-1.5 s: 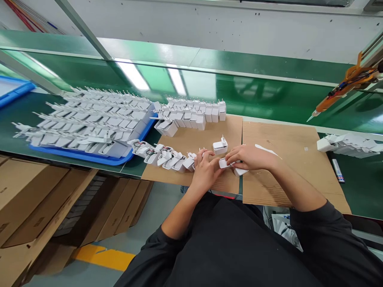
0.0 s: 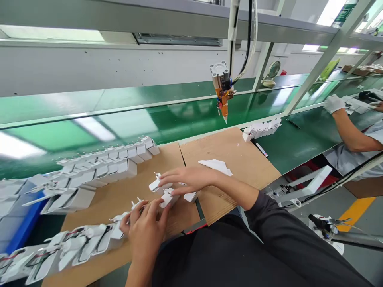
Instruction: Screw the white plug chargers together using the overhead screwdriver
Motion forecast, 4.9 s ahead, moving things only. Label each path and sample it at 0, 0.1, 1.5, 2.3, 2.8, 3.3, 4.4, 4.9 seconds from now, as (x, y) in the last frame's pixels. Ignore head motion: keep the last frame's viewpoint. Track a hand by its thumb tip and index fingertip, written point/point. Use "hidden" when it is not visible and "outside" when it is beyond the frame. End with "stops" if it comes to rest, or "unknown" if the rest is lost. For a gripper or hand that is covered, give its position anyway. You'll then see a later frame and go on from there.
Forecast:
white plug charger: (168, 197) (164, 199) (177, 197) (172, 195) stops
white plug charger: hidden (182, 177) (183, 175) (172, 183) stops
white plug charger: (158, 184) (158, 184) (158, 184) (153, 180) (157, 178) (156, 178) (149, 179) (149, 179)
left hand: (166, 203)/(163, 199) (164, 204)/(161, 200) (179, 204)/(174, 199) (154, 185)/(149, 179) (156, 185)/(154, 178) (153, 186)/(153, 179) (141, 221)/(131, 215) (144, 224)/(134, 219)
right hand: (173, 191)/(162, 190) (184, 184)/(174, 176) (185, 181)/(179, 169) (155, 174)/(150, 165) (161, 177)/(155, 177) (160, 177)/(154, 175) (142, 210)/(141, 213) (147, 212)/(151, 216)

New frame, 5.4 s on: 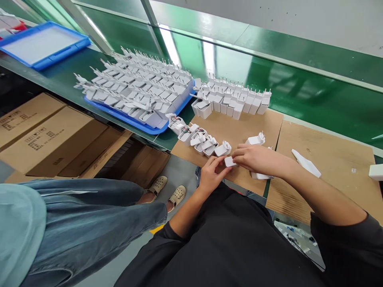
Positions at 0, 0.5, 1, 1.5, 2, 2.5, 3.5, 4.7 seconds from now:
left hand: (231, 166)/(227, 158) (230, 168)/(229, 160) (221, 156)/(217, 147) (221, 155)/(219, 147) (217, 156)/(212, 148) (211, 153)/(203, 146) (215, 154)/(209, 147) (204, 150)/(202, 145)
right hand: (238, 163)/(237, 166) (230, 148)/(226, 141) (227, 149)/(225, 149) (226, 148)/(223, 149) (223, 143)/(221, 137) (215, 147)/(210, 141) (219, 149)/(215, 144) (209, 141)/(203, 140)

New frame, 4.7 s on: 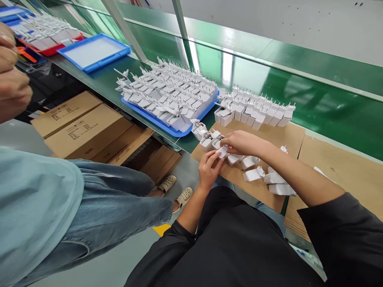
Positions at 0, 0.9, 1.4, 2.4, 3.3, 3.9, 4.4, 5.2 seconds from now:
left hand: (222, 158)/(220, 153) (220, 149)/(216, 142) (222, 149)/(218, 139) (219, 150)/(217, 141) (211, 146)/(203, 135) (211, 147)/(211, 139) (210, 146)/(209, 140) (201, 140)/(194, 131)
right hand: (228, 150)/(222, 148) (220, 138)/(218, 131) (219, 130)/(225, 127) (214, 132)/(214, 124) (214, 136)/(209, 133) (218, 136)/(211, 132) (217, 137)/(212, 133) (192, 120)/(196, 112)

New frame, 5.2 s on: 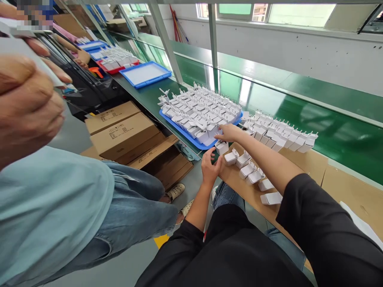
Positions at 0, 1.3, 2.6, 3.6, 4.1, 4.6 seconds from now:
white plug charger: (222, 147) (228, 146) (232, 146) (234, 151) (234, 151) hidden
left hand: (221, 155)/(215, 146) (228, 149)/(228, 145) (233, 155)/(227, 143) (311, 186)/(284, 188) (252, 134)/(243, 134) (275, 215)/(279, 176)
right hand: (215, 136)/(219, 130) (230, 144)/(228, 138) (328, 191)/(313, 170) (296, 223)/(293, 195) (329, 213)/(318, 181) (299, 230)/(292, 179)

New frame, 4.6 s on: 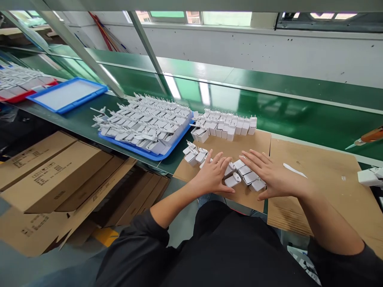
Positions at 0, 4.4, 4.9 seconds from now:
left hand: (236, 194)/(233, 159) (257, 201)/(250, 182) (260, 191)/(250, 163)

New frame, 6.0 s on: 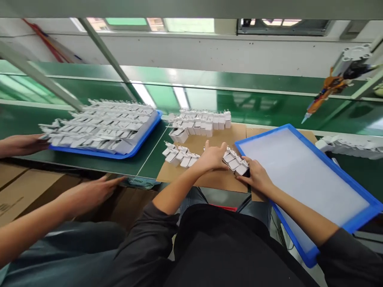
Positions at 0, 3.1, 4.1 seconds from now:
blue plastic tray: (306, 185) (277, 185) (277, 182)
white plug charger: (235, 164) (246, 142) (245, 138)
white plug charger: (242, 169) (254, 144) (252, 139)
white plug charger: (230, 158) (239, 140) (238, 137)
left hand: (229, 168)/(225, 152) (225, 155)/(225, 152) (250, 161)/(249, 150)
right hand: (237, 175)/(240, 158) (321, 168)/(322, 171) (251, 147)/(255, 144)

